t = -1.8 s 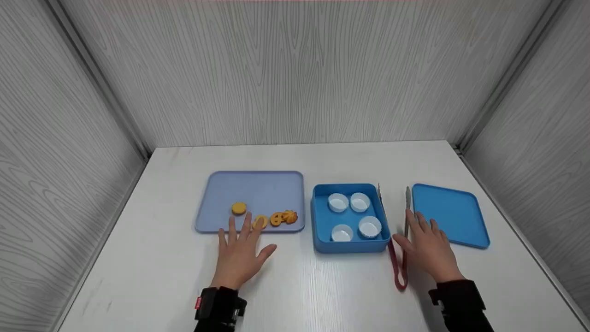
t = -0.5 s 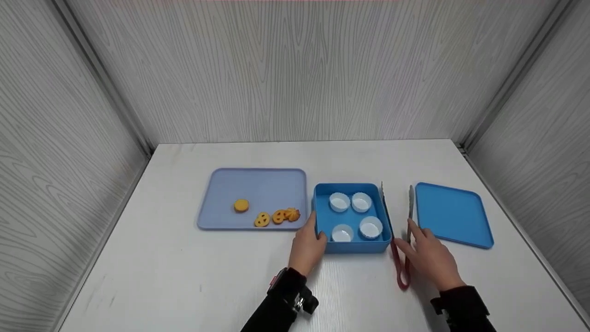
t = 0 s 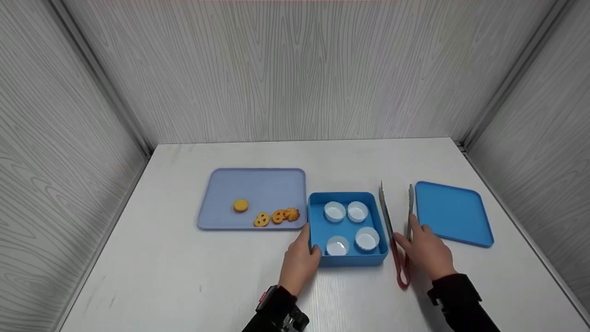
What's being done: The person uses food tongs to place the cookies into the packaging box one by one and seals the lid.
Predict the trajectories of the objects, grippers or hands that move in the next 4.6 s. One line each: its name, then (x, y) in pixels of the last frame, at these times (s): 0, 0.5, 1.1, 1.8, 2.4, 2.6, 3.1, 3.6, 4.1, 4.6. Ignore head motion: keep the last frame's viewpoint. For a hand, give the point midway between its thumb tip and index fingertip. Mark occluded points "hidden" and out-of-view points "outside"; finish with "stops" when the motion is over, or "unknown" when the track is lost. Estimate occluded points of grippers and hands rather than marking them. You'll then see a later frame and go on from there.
blue square box with paper cups: (348, 230) (347, 241) (345, 255) (344, 259) stops
metal tongs with red handle: (399, 236) (399, 236) (401, 230) (387, 211) (351, 207) (347, 207) (346, 205) (349, 203) (367, 197) (402, 212)
golden swirl cookie: (292, 214) (292, 214) (292, 214) (292, 214) (292, 214) (292, 214) (292, 213) (298, 204) (311, 192) (342, 203)
left hand: (308, 229) (306, 241) (304, 257) (301, 251) stops
right hand: (398, 222) (391, 222) (398, 218) (385, 209) (348, 209) (343, 207) (339, 205) (344, 201) (368, 197) (407, 213)

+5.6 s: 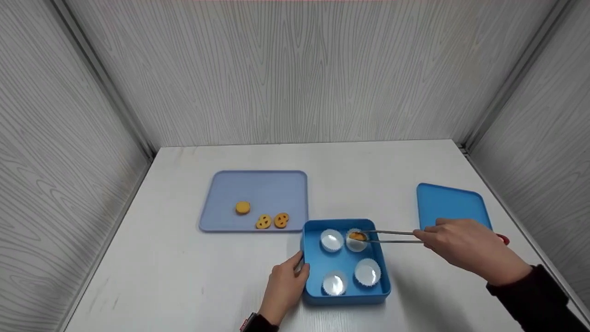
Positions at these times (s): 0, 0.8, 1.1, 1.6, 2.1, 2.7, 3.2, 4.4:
metal tongs with red handle: (423, 237) (416, 238) (420, 238) (421, 236) (422, 237) (422, 228) (388, 212) (331, 210)
right hand: (417, 237) (410, 237) (415, 237) (413, 234) (414, 236) (414, 225) (386, 210) (327, 211)

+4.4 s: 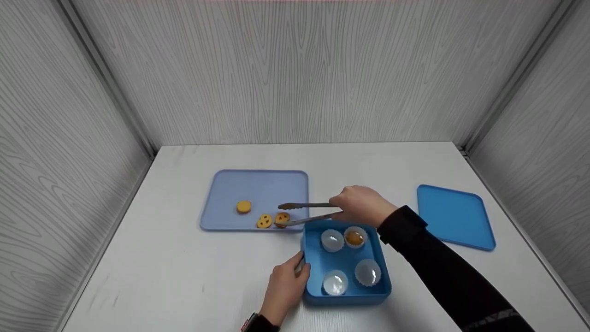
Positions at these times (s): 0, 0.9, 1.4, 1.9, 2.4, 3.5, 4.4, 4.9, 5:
metal tongs with red handle: (332, 210) (344, 205) (346, 207) (344, 207) (345, 205) (379, 211) (402, 234) stops
round chocolate chip cookie: (282, 219) (290, 209) (290, 209) (289, 210) (289, 203) (311, 200) (330, 230) (332, 234) (332, 235)
right hand: (328, 211) (337, 206) (338, 208) (336, 209) (337, 206) (378, 211) (401, 233) stops

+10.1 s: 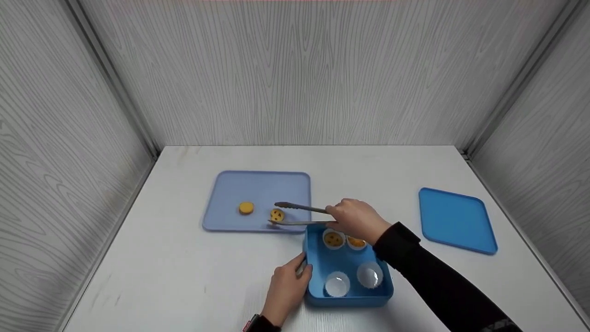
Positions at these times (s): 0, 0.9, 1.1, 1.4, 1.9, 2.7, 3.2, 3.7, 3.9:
metal tongs with red handle: (327, 217) (327, 214) (327, 213) (328, 213) (328, 214) (344, 210) (374, 214) (398, 225) (409, 231)
yellow pretzel-shaped cookie: (277, 215) (278, 215) (280, 215) (281, 215) (281, 215) (289, 206) (314, 204) (331, 211) (339, 217)
right hand: (324, 218) (322, 214) (323, 214) (324, 214) (324, 214) (340, 212) (372, 217) (395, 225) (405, 230)

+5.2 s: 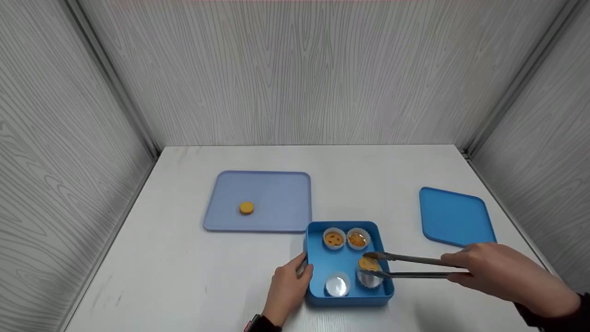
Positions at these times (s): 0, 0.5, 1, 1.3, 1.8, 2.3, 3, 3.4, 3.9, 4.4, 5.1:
metal tongs with red handle: (445, 268) (443, 271) (442, 271) (442, 271) (436, 255) (417, 235) (382, 220) (361, 210) (344, 202) (323, 205) (303, 210)
yellow pretzel-shaped cookie: (370, 265) (371, 269) (371, 272) (369, 276) stops
right hand: (445, 277) (446, 279) (444, 278) (443, 277) (434, 258) (417, 236) (382, 222) (361, 213) (342, 205) (319, 207) (301, 211)

